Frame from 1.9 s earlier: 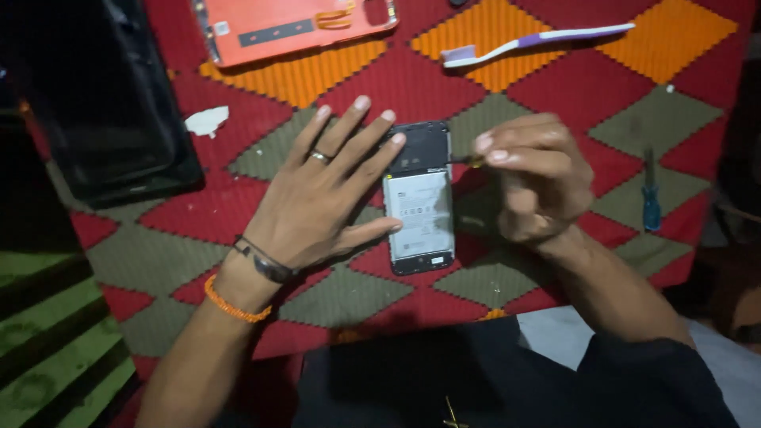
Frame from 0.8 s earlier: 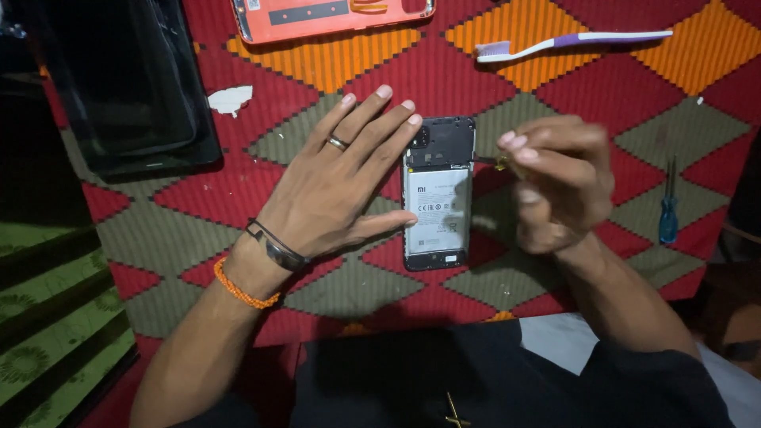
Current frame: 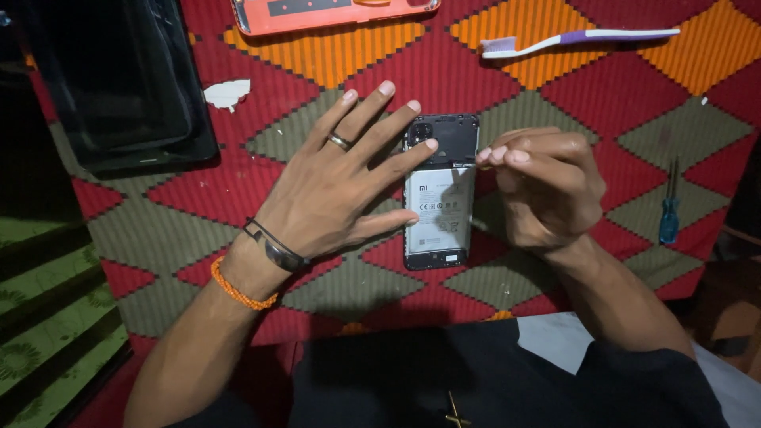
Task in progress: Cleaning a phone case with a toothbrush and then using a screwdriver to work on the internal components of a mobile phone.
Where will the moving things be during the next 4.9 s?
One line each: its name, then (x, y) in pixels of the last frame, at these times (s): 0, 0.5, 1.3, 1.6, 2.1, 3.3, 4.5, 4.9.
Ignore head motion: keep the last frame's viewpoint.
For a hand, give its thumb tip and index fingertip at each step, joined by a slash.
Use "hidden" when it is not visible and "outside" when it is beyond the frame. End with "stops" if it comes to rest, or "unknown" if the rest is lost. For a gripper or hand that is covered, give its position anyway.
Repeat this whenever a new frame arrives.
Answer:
right hand: (503, 169)/(511, 161) (470, 183)/(510, 175) (487, 195)/(497, 179) (527, 176)/(509, 170) (508, 179)/(514, 163) (517, 164)/(519, 157) (485, 174)/(508, 168) (473, 188)/(501, 177)

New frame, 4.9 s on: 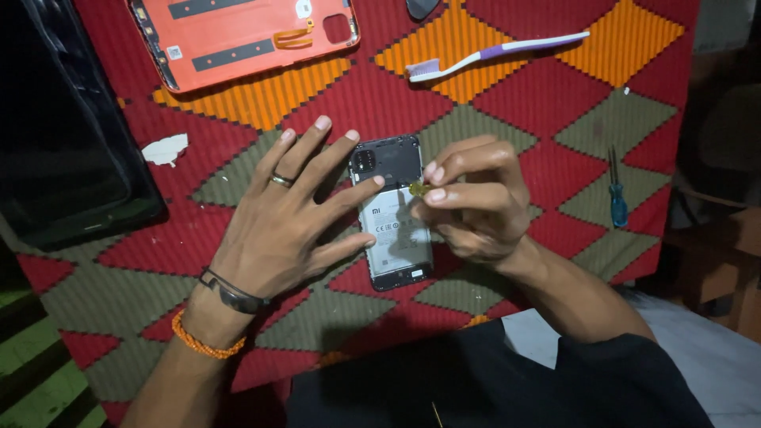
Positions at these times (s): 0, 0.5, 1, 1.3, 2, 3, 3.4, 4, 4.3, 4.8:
right hand: (415, 209)/(436, 196) (431, 197)/(439, 187) (430, 197)/(438, 189) (426, 195)/(436, 189) (425, 217)/(443, 202) (455, 204)/(449, 189) (427, 198)/(446, 189) (435, 186)/(451, 184) (432, 186)/(447, 183) (431, 179)/(446, 177)

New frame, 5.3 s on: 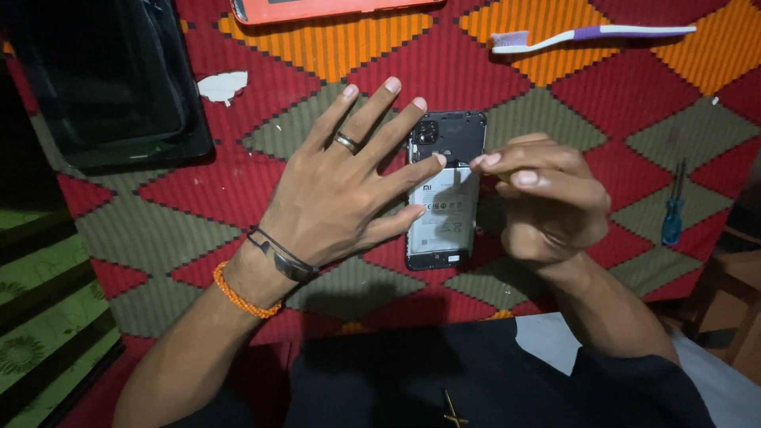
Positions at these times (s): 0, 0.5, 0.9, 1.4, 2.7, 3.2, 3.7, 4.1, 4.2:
yellow-handled screwdriver: (495, 174) (496, 172) (500, 167) (499, 162) (458, 169) (450, 168) (445, 174) (450, 176) (438, 172)
left hand: (426, 204)/(440, 158) (425, 206)/(440, 157) (424, 204)/(439, 159) (423, 204)/(442, 155) (390, 164)/(410, 128) (389, 163)/(406, 125) (409, 202)/(408, 122) stops
right hand: (502, 216)/(523, 184) (504, 220)/(526, 188) (499, 188)/(530, 183) (513, 212)/(539, 167) (486, 174)/(489, 170) (483, 169)/(482, 165) (452, 225)/(470, 174) (456, 197)/(463, 191) (456, 217)/(468, 184)

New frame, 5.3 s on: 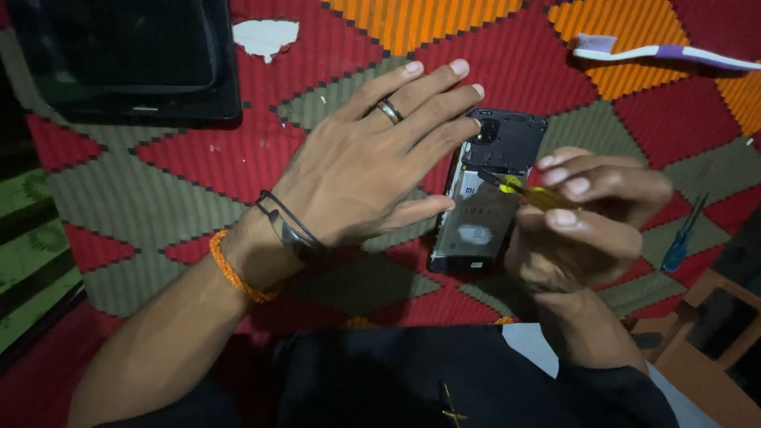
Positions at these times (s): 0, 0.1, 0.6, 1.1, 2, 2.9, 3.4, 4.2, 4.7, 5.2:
yellow-handled screwdriver: (526, 193) (526, 187) (523, 191) (522, 189) (528, 184) (529, 186) (528, 193) (567, 129) (552, 122) (564, 133)
left hand: (454, 204)/(474, 118) (454, 203)/(474, 117) (449, 203)/(473, 121) (458, 205)/(477, 95) (459, 202)/(479, 97) (462, 202)/(478, 95) (461, 200)/(477, 95) (456, 199)/(488, 126) (452, 194)/(475, 150) (449, 197)/(481, 147)
right hand: (524, 212)/(563, 215) (559, 208)/(589, 216) (550, 243)/(559, 224) (532, 206)/(544, 220) (556, 210)/(571, 201) (542, 229)/(555, 206) (517, 220)/(553, 221) (616, 140)/(660, 129) (585, 131)/(627, 121) (542, 130)/(629, 121)

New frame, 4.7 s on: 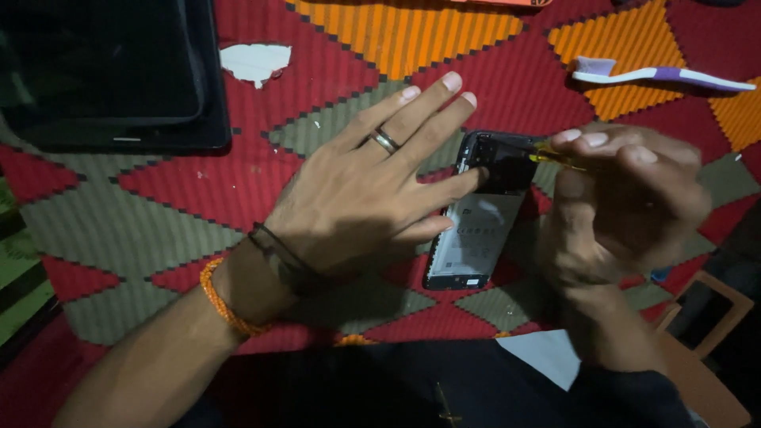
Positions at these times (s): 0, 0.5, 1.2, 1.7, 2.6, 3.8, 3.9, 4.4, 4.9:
yellow-handled screwdriver: (551, 155) (563, 168) (568, 154) (569, 146) (557, 165) (546, 169) (546, 165) (540, 176) (543, 177)
left hand: (446, 216)/(470, 174) (443, 219)/(476, 171) (440, 220)/(473, 168) (442, 215)/(477, 166) (447, 219)/(472, 170) (442, 242)/(475, 171) stops
right hand: (583, 164)/(628, 161) (540, 160)/(630, 163) (569, 159)/(635, 148) (596, 157)/(647, 111) (560, 163)/(597, 159) (544, 205)/(591, 182) (561, 189)/(590, 184) (521, 258)/(552, 173) (560, 190)/(586, 200)

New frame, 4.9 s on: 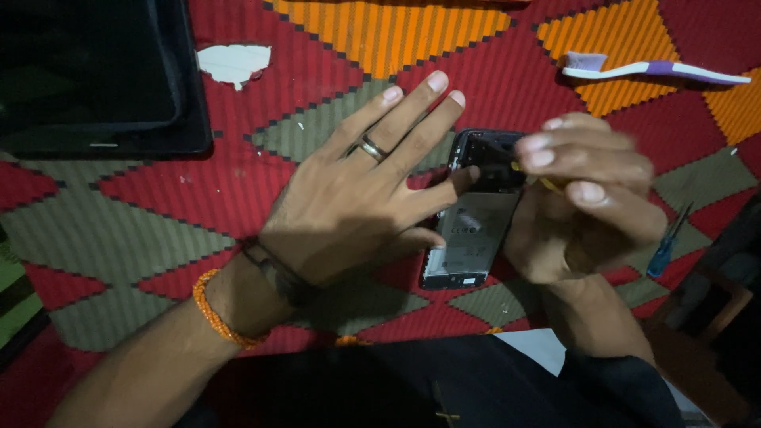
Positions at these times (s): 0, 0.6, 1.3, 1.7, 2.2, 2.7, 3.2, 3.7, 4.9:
yellow-handled screwdriver: (535, 175) (540, 169) (543, 169) (543, 165) (555, 168) (554, 185) (558, 167) (548, 169) (552, 173)
left hand: (436, 243)/(474, 168) (436, 238)/(467, 169) (434, 238)/(467, 172) (432, 239)/(465, 173) (451, 253)/(467, 181) (447, 234)/(475, 189) (416, 181)/(439, 145) (418, 182)/(441, 142) (423, 183)/(442, 148)
right hand: (553, 187)/(578, 198) (549, 196)/(579, 193) (563, 220)/(587, 183) (533, 195)/(591, 184) (547, 190)/(600, 182) (548, 205)/(584, 187) (593, 184)/(602, 185) (569, 180)/(592, 182) (564, 192)/(588, 177)

